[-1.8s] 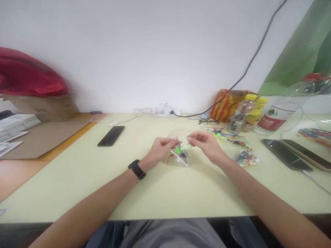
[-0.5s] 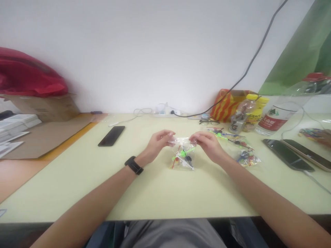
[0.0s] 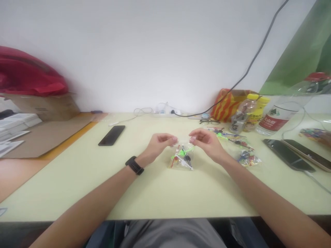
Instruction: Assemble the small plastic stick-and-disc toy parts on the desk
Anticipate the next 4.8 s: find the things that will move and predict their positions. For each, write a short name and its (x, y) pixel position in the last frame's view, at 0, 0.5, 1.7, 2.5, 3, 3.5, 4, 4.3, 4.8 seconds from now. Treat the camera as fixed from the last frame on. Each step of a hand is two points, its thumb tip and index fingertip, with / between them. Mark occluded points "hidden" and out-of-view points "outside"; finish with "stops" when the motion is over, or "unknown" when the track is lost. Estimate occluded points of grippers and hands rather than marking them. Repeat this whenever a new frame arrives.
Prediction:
right hand: (190, 140)/(190, 137) (189, 140)/(190, 141) (193, 142)/(199, 145) (187, 144)/(186, 143) (192, 141)/(188, 140) (187, 141)/(188, 141) (193, 140)/(190, 140) (190, 140)/(189, 138) (191, 141)/(190, 142)

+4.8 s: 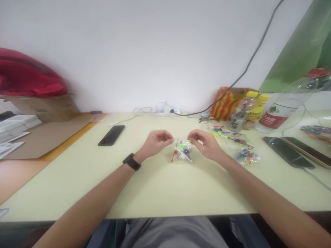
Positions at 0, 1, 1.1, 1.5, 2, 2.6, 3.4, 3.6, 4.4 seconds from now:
clear plastic parts bag: (182, 152) (182, 156) (182, 157) (184, 160) (204, 143) (218, 146) stops
left hand: (175, 141)/(173, 141) (180, 145)/(181, 146) (180, 145)/(181, 146) (178, 147)/(175, 149) (171, 137)/(169, 142) (171, 140)/(170, 143) (199, 184)/(204, 149) (197, 177)/(207, 153) (196, 170)/(199, 145)
right hand: (191, 139)/(189, 140) (185, 144)/(183, 145) (185, 145)/(183, 148) (186, 147)/(190, 151) (192, 140)/(191, 144) (201, 148)/(197, 147) (164, 161)/(162, 145) unknown

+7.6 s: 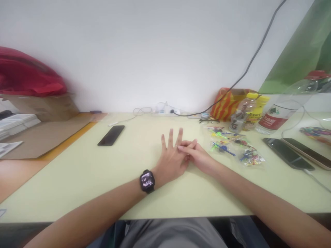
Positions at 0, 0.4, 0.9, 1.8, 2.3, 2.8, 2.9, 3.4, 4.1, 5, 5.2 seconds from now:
left hand: (186, 158)/(196, 139) (188, 158)/(197, 139) (187, 159)/(188, 138) (184, 157)/(181, 139) (176, 148)/(174, 131) (174, 150)/(175, 132) unknown
right hand: (178, 148)/(177, 147) (179, 149)/(177, 148) (180, 146)/(181, 150) (179, 151)/(178, 140) (172, 143)/(174, 131) unknown

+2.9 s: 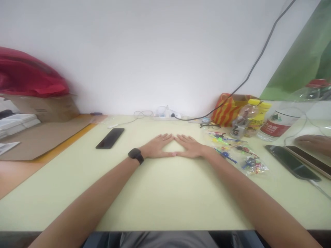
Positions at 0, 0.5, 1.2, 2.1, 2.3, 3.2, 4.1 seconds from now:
right hand: (174, 154)/(175, 138) (173, 154)/(176, 139) (176, 152)/(175, 139) (176, 147)/(174, 126) (174, 147)/(174, 127) (172, 146)/(173, 133) (173, 150)/(175, 137)

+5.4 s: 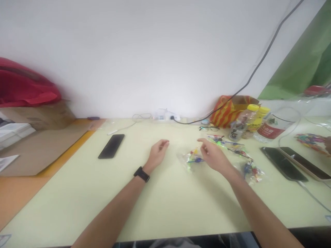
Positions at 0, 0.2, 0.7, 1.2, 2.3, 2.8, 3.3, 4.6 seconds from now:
clear plastic parts bag: (191, 158) (178, 147) (178, 117) stops
red stick-and-disc piece: hidden hidden hidden (163, 137) (149, 134) (150, 131) (151, 130) (153, 133)
white stick-and-disc piece: hidden hidden hidden hidden (155, 141) (155, 136) stops
blue stick-and-disc piece: (198, 160) (181, 149) (176, 160) stops
left hand: (168, 143)/(170, 143) (160, 138)/(164, 140) (160, 139)/(162, 139) (163, 143)/(164, 144) (148, 136)/(152, 140) (150, 136)/(150, 136) (154, 138)/(153, 134) (156, 138)/(155, 135)
right hand: (204, 149)/(197, 142) (183, 138)/(175, 134) (185, 110)/(179, 108) (199, 109)/(200, 108) (159, 147)/(157, 147) (154, 139)/(153, 137) (154, 138)/(153, 137) (156, 135)/(156, 137)

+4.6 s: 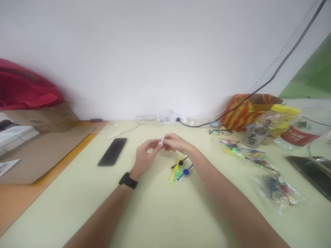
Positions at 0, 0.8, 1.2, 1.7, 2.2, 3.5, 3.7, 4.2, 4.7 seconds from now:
red stick-and-disc piece: (159, 145) (161, 148) (164, 147) (165, 150) stops
white stick-and-disc piece: (161, 143) (163, 145) (165, 150) (161, 148) (161, 148) (161, 148) (161, 148) hidden hidden
yellow stick-and-disc piece: (176, 167) (176, 167) (176, 167) (174, 166) (169, 148) (155, 154) stops
black stick-and-disc piece: (180, 163) (180, 163) (180, 163) (180, 163) (180, 163) (180, 163) (181, 167) (165, 147) (163, 149)
left hand: (161, 146)/(160, 141) (164, 150)/(164, 147) (164, 152)/(164, 152) (160, 149)/(160, 146) (155, 144)/(157, 143) (157, 155)/(160, 153) (155, 153)/(158, 148) (163, 149)/(163, 145) (162, 150)/(163, 149)
right hand: (162, 141)/(162, 144) (165, 144)/(163, 143) (175, 154)/(171, 152) (179, 169)/(176, 167) (169, 149)/(170, 148) (177, 160)/(180, 156) (182, 168)/(183, 165) (163, 144)/(164, 146) (162, 149)/(161, 147)

